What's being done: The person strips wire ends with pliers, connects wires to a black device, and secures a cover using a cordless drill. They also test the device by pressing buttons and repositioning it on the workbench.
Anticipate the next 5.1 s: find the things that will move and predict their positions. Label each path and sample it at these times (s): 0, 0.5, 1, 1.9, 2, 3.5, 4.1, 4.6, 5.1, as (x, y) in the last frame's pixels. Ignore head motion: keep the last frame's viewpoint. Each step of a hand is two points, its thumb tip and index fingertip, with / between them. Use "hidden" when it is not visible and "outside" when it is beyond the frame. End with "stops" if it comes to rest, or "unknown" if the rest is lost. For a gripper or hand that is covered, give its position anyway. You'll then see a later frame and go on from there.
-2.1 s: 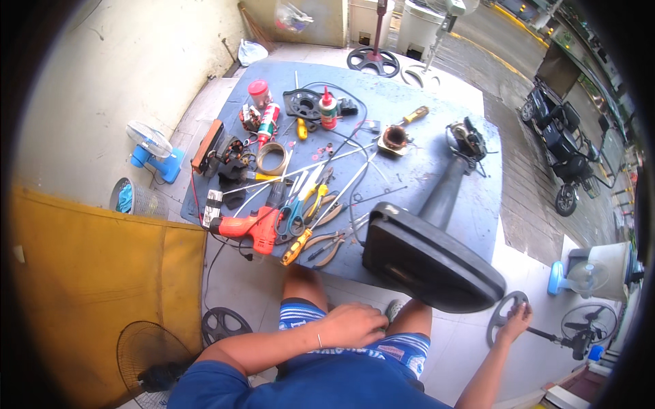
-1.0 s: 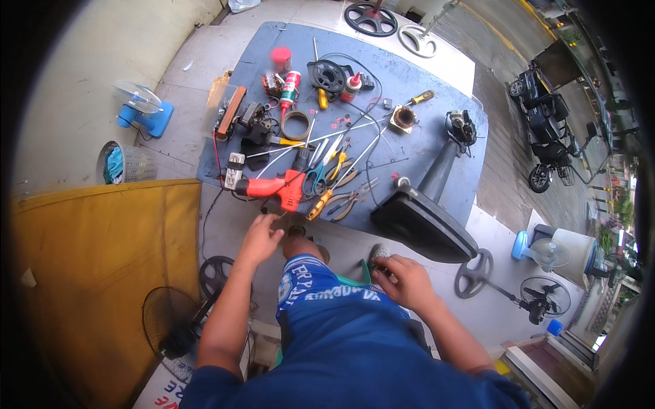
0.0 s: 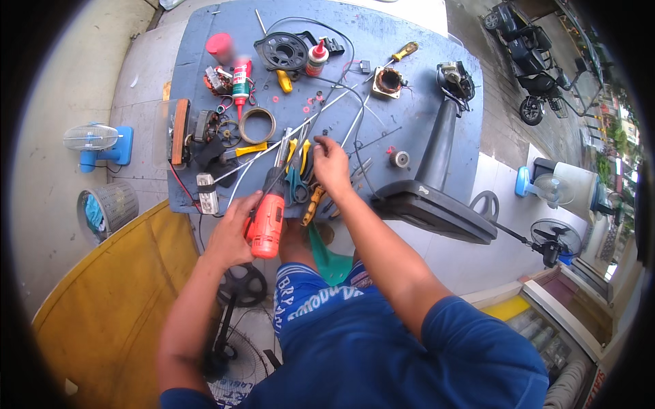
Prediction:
orange cordless drill: (267, 220) (219, 203) (175, 224) (227, 278) (236, 276) (419, 327) (422, 325) (403, 333) (277, 313)
small screw: hidden hidden (336, 125) (294, 180) (304, 201) (478, 225) (479, 219) (483, 226) hidden
left hand: (265, 240)/(257, 190) (235, 215)/(217, 181) (193, 244)/(179, 204) (235, 291)/(230, 262) (239, 287)/(242, 265) (404, 339)/(406, 335) (407, 325)/(412, 330) (389, 332)/(386, 332) (290, 311)/(265, 296)
right hand: (319, 147)/(322, 137) (331, 129)/(335, 126) (341, 129)/(333, 122) (306, 165)/(296, 160) (313, 196)/(302, 187) (470, 230)/(487, 213) (469, 225)/(488, 208) (469, 227)/(492, 205) (327, 183)/(318, 174)

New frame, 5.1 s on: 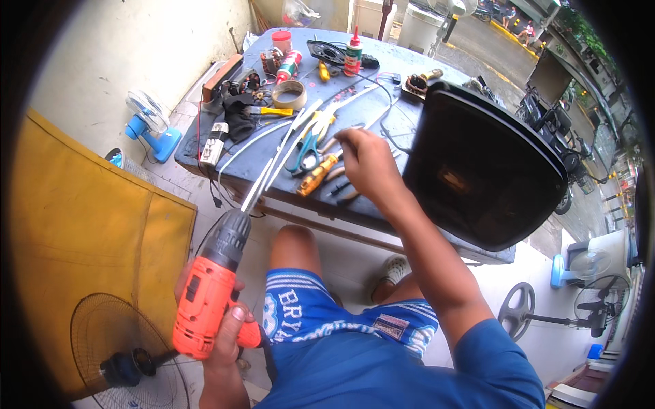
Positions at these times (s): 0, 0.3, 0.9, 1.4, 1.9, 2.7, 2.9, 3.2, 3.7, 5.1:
orange cordless drill: (210, 297) (195, 284) (201, 273) (198, 274) (198, 271) (207, 270) (206, 272) (209, 280) (210, 281) (215, 280)
roll of brown tape: (289, 95) (289, 95) (289, 95) (289, 95) (289, 95) (352, 95) (353, 92) (353, 88) (353, 88) (317, 102)
white glue bottle with red nozzle: (289, 66) (289, 66) (289, 66) (289, 66) (289, 66) (289, 66) (289, 66) (289, 66) (293, 57) (296, 53)
left hand: (233, 309)/(210, 270) (213, 294)/(187, 260) (217, 286)/(191, 250) (214, 285)/(189, 253) (215, 282)/(187, 250) (223, 282)/(196, 249) (223, 284)/(195, 249) (224, 292)/(194, 257) (226, 295)/(195, 260) (230, 292)/(203, 259)
right hand: (345, 147)/(337, 137) (352, 118)/(354, 112) (353, 103)/(349, 97) (346, 111)/(349, 106) (351, 127)/(356, 123) (356, 108)/(359, 101) (326, 84)/(327, 76) (303, 92)/(307, 87) (292, 85)/(296, 82) (325, 114)/(338, 112)

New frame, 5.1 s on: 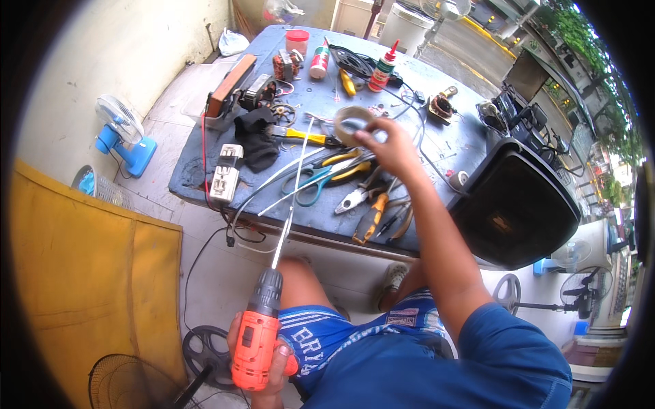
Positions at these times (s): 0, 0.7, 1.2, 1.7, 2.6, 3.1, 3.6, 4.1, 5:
orange cordless drill: (257, 337) (243, 343) (242, 344) (248, 349) (253, 350) (252, 348) (256, 320) (272, 246) (312, 167)
roll of brown tape: (354, 126) (318, 111) (318, 111) (318, 111) (318, 111) (318, 111) (318, 111) (367, 113) (384, 133)
orange-handled screwdriver: (370, 217) (370, 217) (330, 171) (385, 181) (400, 204) stops
grey-handled combination pliers: (358, 194) (358, 194) (368, 133) (406, 135) stops
long-nose pliers: (397, 219) (397, 219) (402, 161) (413, 167) (426, 177) stops
left hand: (281, 349)/(234, 314) (268, 354)/(224, 321) (270, 353)/(226, 318) (276, 356)/(226, 322) (278, 356)/(250, 327) (278, 355)/(232, 323) (284, 330)/(227, 293) (274, 265)/(256, 211) (300, 194)/(307, 155)
right hand: (355, 136)/(365, 133) (354, 232)/(363, 197) (314, 189)/(323, 158) (376, 183)/(383, 160) (346, 128)/(339, 108) (325, 132)/(328, 118) (369, 137)/(366, 127) (366, 145)/(373, 137) (378, 17)/(382, 18)

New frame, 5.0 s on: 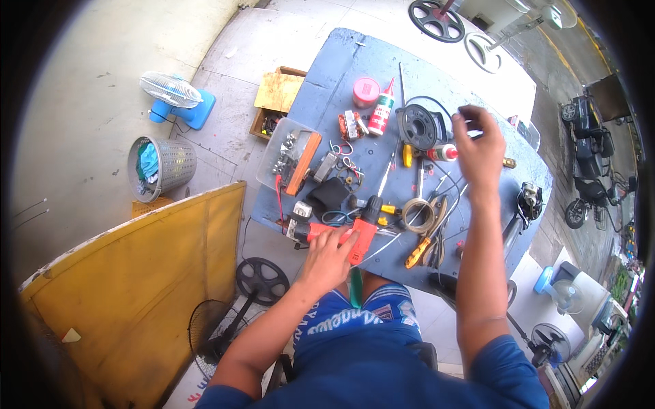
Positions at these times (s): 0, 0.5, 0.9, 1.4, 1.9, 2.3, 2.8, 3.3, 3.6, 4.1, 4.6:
white glue bottle with red nozzle: (382, 110) (382, 110) (382, 110) (385, 107) (337, 89) (339, 114) (348, 110) stops
white glue bottle with red nozzle: (443, 152) (443, 152) (443, 152) (443, 152) (443, 152) (443, 152) (445, 156) (407, 125) (418, 115) (434, 121) (425, 116)
small jar with red lid: (365, 92) (365, 92) (365, 92) (365, 92) (365, 92) (365, 92) (365, 92) (369, 79) (377, 78) (375, 87) (372, 96)
black round plastic motor cover: (420, 126) (420, 138) (473, 134) (467, 146) (503, 132) (491, 132) stops
small copper-wound stator: (351, 125) (354, 126) (365, 145) (369, 145) (373, 144) (373, 144) (373, 144) (373, 144) (373, 144) (373, 144) (355, 159)
left hand: (344, 257)/(354, 232) (367, 136)/(342, 108) (369, 157)/(360, 131) (385, 125)/(366, 107) (342, 97)/(324, 85) (347, 121)/(330, 115) (365, 148)/(335, 128) (368, 83)/(367, 68) (374, 86)/(373, 67) (398, 112)/(406, 84) (351, 167)/(360, 149)
right hand: (456, 118)/(461, 112) (400, 132)/(398, 103) (481, 121)/(479, 115) (489, 151)/(488, 137) (504, 136)/(506, 124) (491, 139)/(493, 121) (450, 171)/(449, 151) (406, 155)/(415, 122) (420, 130)/(427, 110) (433, 132)/(445, 112) (535, 252)/(543, 234)

